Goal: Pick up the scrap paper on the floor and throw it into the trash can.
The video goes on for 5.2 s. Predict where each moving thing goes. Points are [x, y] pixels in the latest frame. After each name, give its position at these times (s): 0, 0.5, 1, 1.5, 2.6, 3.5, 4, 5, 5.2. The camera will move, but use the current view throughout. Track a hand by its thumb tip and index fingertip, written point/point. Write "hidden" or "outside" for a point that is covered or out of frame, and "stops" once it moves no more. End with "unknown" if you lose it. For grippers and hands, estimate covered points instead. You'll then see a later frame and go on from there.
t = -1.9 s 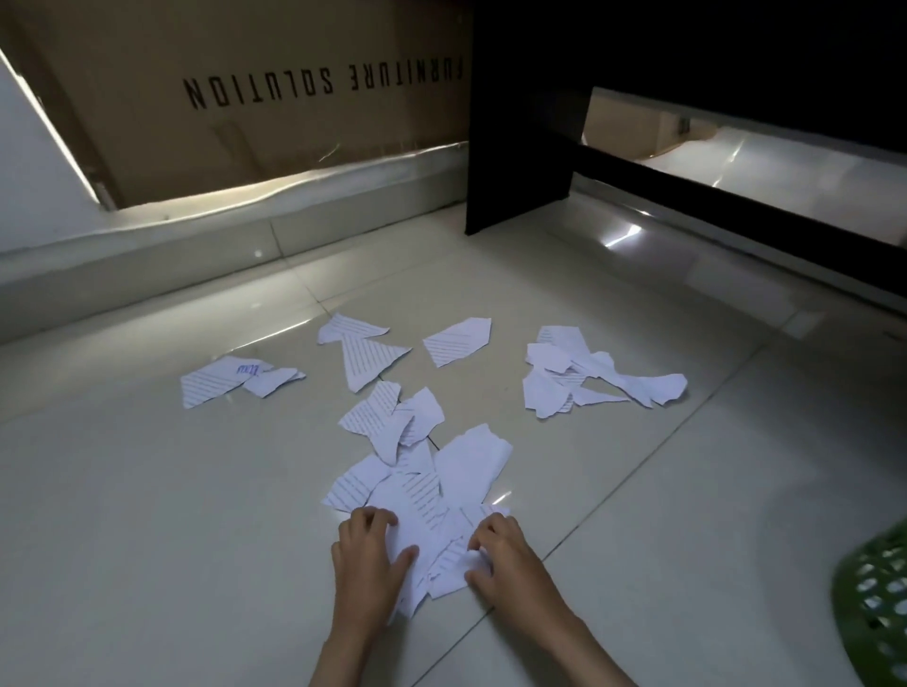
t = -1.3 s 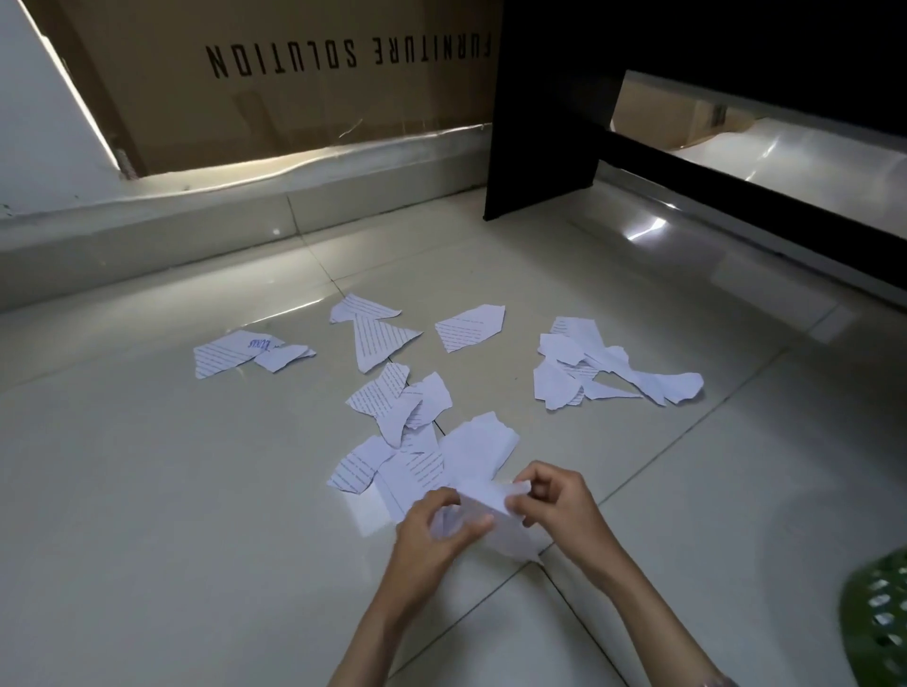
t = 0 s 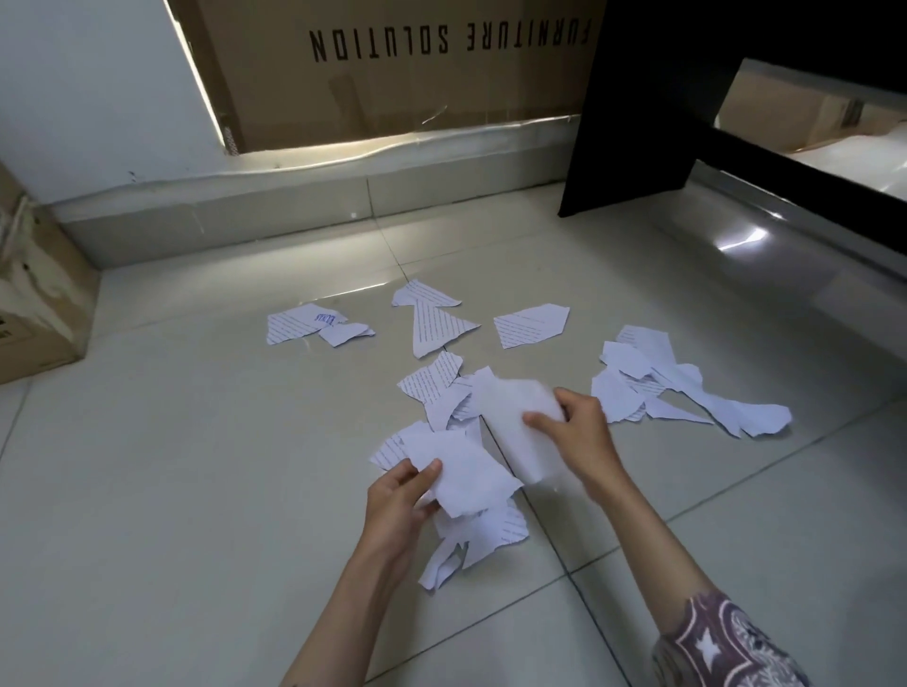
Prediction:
stack of white paper scraps: [462, 473] [434, 490] [365, 506] [361, 508] [367, 493] outside outside hidden hidden
large blank paper scrap: [516, 421] [434, 483] hidden hidden hidden hidden hidden hidden hidden
pointed white paper scraps: [485, 533] [485, 533] [482, 538] [475, 545] [448, 535] outside hidden hidden hidden
left hand: [439, 464]/[448, 455] [427, 478]/[422, 463] [354, 493]/[346, 498] [350, 494]/[340, 503] [351, 483]/[345, 487] outside unknown
right hand: [524, 417]/[543, 427] [452, 468]/[439, 472] [488, 522]/[500, 507] [469, 541]/[466, 517] [470, 544]/[467, 545] outside unknown

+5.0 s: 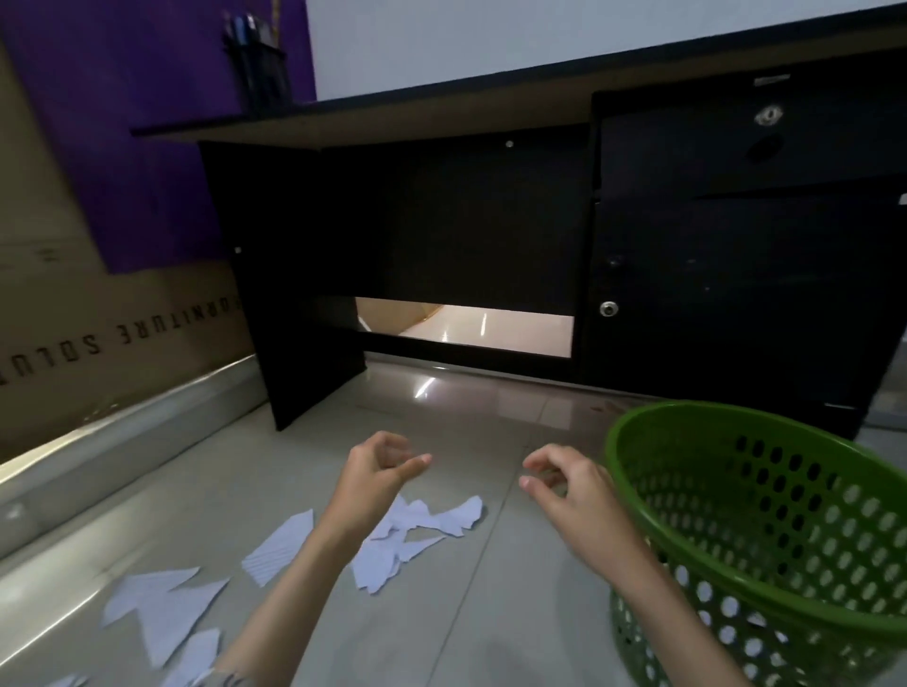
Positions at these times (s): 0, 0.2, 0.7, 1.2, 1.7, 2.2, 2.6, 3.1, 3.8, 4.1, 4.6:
bunch of printed paper scraps: [236, 662] [236, 662] [236, 662] [236, 662] [236, 662] [236, 662] [236, 662] [237, 666] outside [232, 659] [314, 637]
lined paper scrap: [177, 680] [177, 680] [177, 680] [177, 680] [177, 680] [177, 680] [177, 680] [177, 680] [174, 675] [197, 633] hidden
left hand: [429, 457]/[414, 446] [336, 522]/[324, 514] outside outside outside outside outside outside outside outside [189, 685]/[185, 681]
right hand: [524, 475]/[521, 467] [441, 536]/[438, 530] [303, 670]/[308, 664] outside outside outside [244, 675]/[251, 669] [263, 635]/[257, 641] [220, 682]/outside [248, 638]/[246, 655] [325, 623]/[326, 604]

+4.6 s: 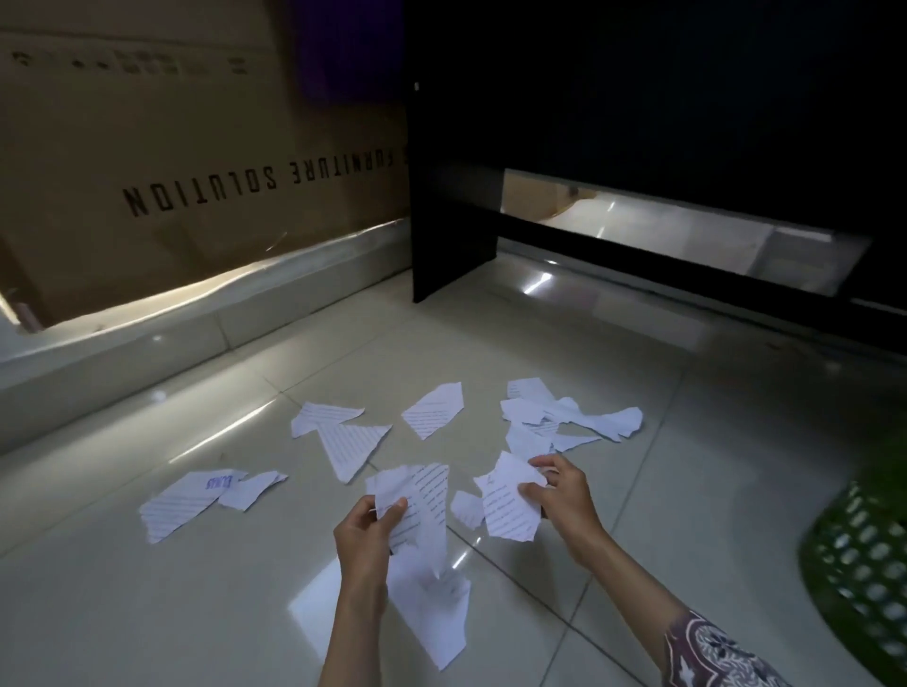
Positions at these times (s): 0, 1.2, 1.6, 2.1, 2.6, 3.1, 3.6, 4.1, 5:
small lined paper scrap: [395, 506] outside hidden hidden hidden hidden hidden hidden hidden
long tapered printed paper scrap: [428, 516] outside hidden hidden hidden hidden hidden hidden hidden
bunch of printed paper scraps: [510, 497] outside hidden hidden hidden hidden hidden hidden hidden
large oblong paper scrap: [432, 609] [432, 609] [432, 609] [432, 609] [432, 609] [432, 609] [439, 602] [430, 582] [283, 551]
tiny white paper scrap: [466, 509] [466, 509] [466, 509] [466, 509] [466, 509] [466, 509] [470, 507] [465, 512] [378, 484]
left hand: [407, 506]/[404, 502] outside outside [682, 322]/[692, 324] [406, 447]/[396, 444] [435, 597]/[411, 529] [434, 596]/[420, 536] [426, 578]/[404, 567] [271, 555]/[276, 543]
right hand: [522, 488]/[524, 472] outside outside [825, 371]/[824, 354] [520, 438]/[514, 422] [472, 498]/[463, 486] [476, 510]/[474, 497] [478, 508]/[477, 511] [390, 486]/[387, 481]

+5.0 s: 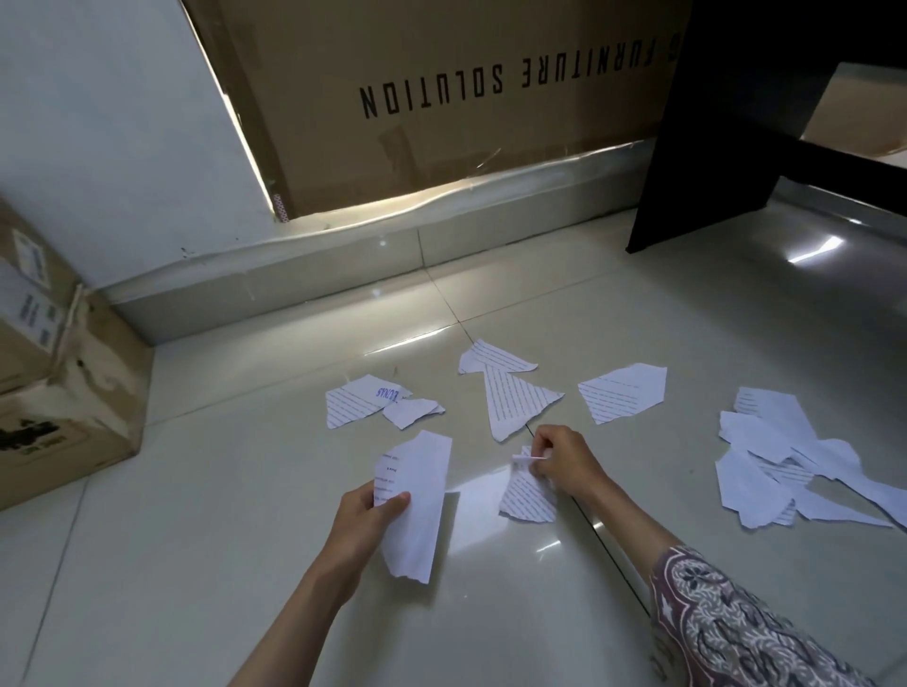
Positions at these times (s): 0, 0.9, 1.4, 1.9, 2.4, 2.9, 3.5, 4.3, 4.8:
large oblong paper scrap: [414, 503] [442, 450] [398, 406] [355, 397] [349, 387] [407, 290] outside hidden hidden
tiny white paper scrap: [529, 458] [517, 401] [538, 404] [532, 399] [531, 403] [673, 337] outside hidden hidden
lined paper scrap: [529, 492] [508, 433] [518, 440] [504, 430] [502, 429] [619, 371] outside hidden hidden
large triangular printed scrap: [516, 401] [506, 393] [521, 392] [513, 383] [518, 382] [665, 306] outside hidden hidden
paper scrap with blue lettering: [361, 399] [361, 399] [361, 399] [381, 397] [386, 393] [441, 307] outside hidden hidden
left hand: [407, 492]/[413, 483] [416, 475]/[421, 465] [377, 415]/[380, 409] [350, 410]/[338, 411] [349, 402]/[341, 396] [398, 302]/[404, 300] outside/[904, 225] unknown
right hand: [541, 465]/[539, 459] [518, 407]/[530, 406] [529, 416]/[533, 399] [521, 409]/[525, 402] [522, 414]/[526, 405] [656, 345]/[660, 334] outside unknown

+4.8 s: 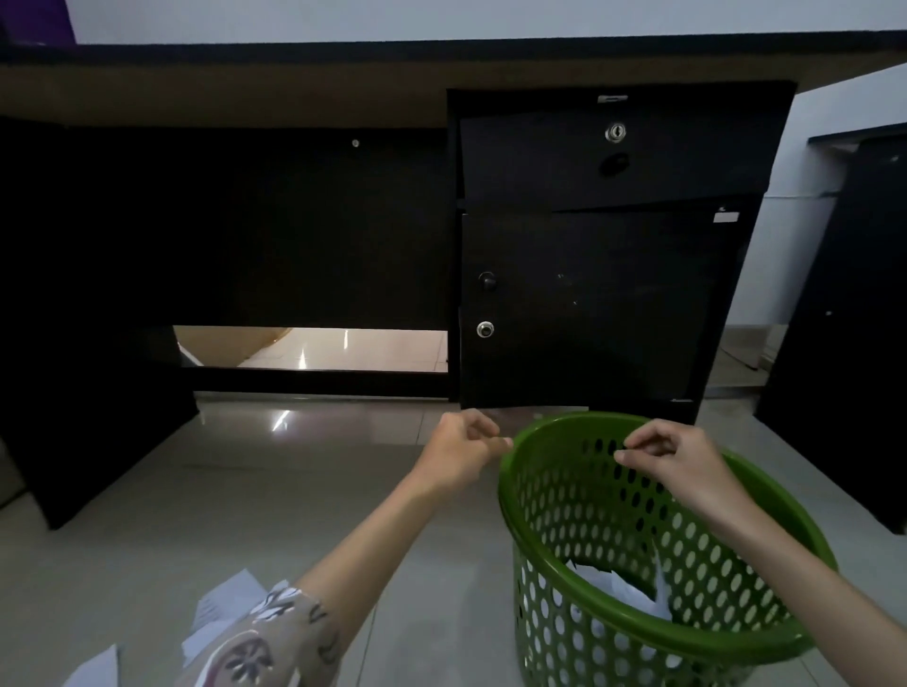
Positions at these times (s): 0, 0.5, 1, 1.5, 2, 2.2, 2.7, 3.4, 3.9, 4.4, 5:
small triangular printed scrap: outside outside outside outside outside outside outside outside outside outside [48, 680]
five-sided printed paper scrap: [94, 670] [94, 670] [94, 670] [94, 670] [94, 670] [94, 670] [94, 670] [94, 670] [94, 670] outside outside
left hand: [511, 433]/[501, 427] [350, 460]/[343, 461] outside outside outside outside outside outside outside outside outside
right hand: [607, 454]/[619, 451] [416, 444]/[425, 448] [9, 603]/[8, 608] outside outside outside outside outside outside outside outside

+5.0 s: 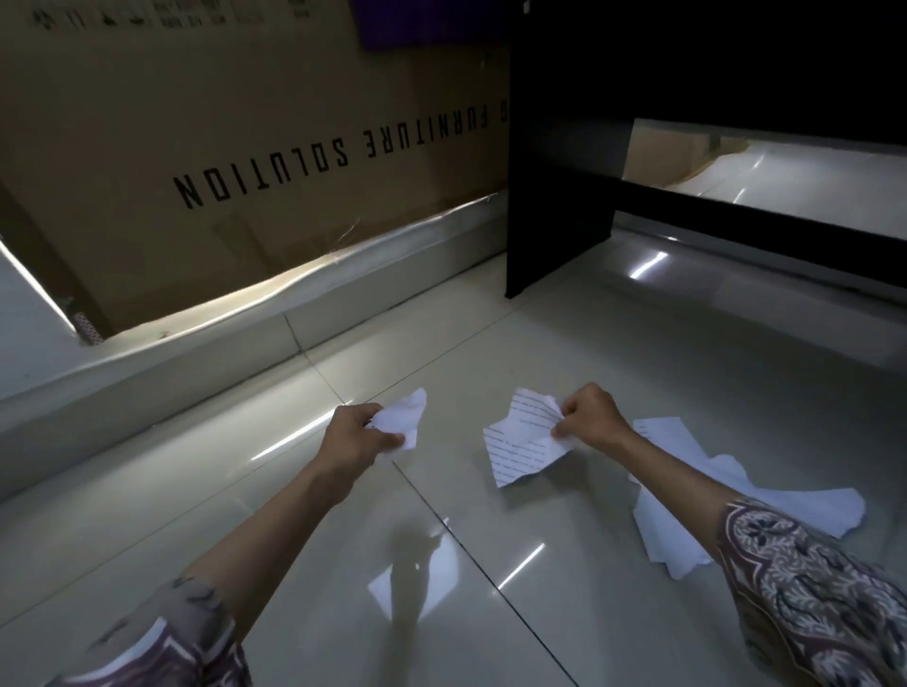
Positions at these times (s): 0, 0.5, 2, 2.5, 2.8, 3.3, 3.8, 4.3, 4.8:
small notched paper scrap: [400, 418] [597, 326] hidden hidden hidden hidden hidden hidden hidden
small triangular printed scrap: [536, 415] [726, 339] hidden hidden hidden hidden hidden hidden hidden
five-sided printed paper scrap: [522, 450] [717, 405] hidden hidden hidden hidden hidden hidden hidden
long narrow white paper scraps: [779, 503] [779, 503] [779, 503] [779, 503] [779, 503] [779, 503] [779, 503] [779, 503] [720, 481]
left hand: [409, 443]/[399, 435] [588, 357]/[585, 347] outside outside [761, 432]/[757, 424] [663, 473]/[661, 441] [658, 479]/[657, 449] [655, 479]/[661, 458] [648, 476]/[654, 472]
right hand: [556, 437]/[561, 435] [770, 372]/[815, 364] unknown

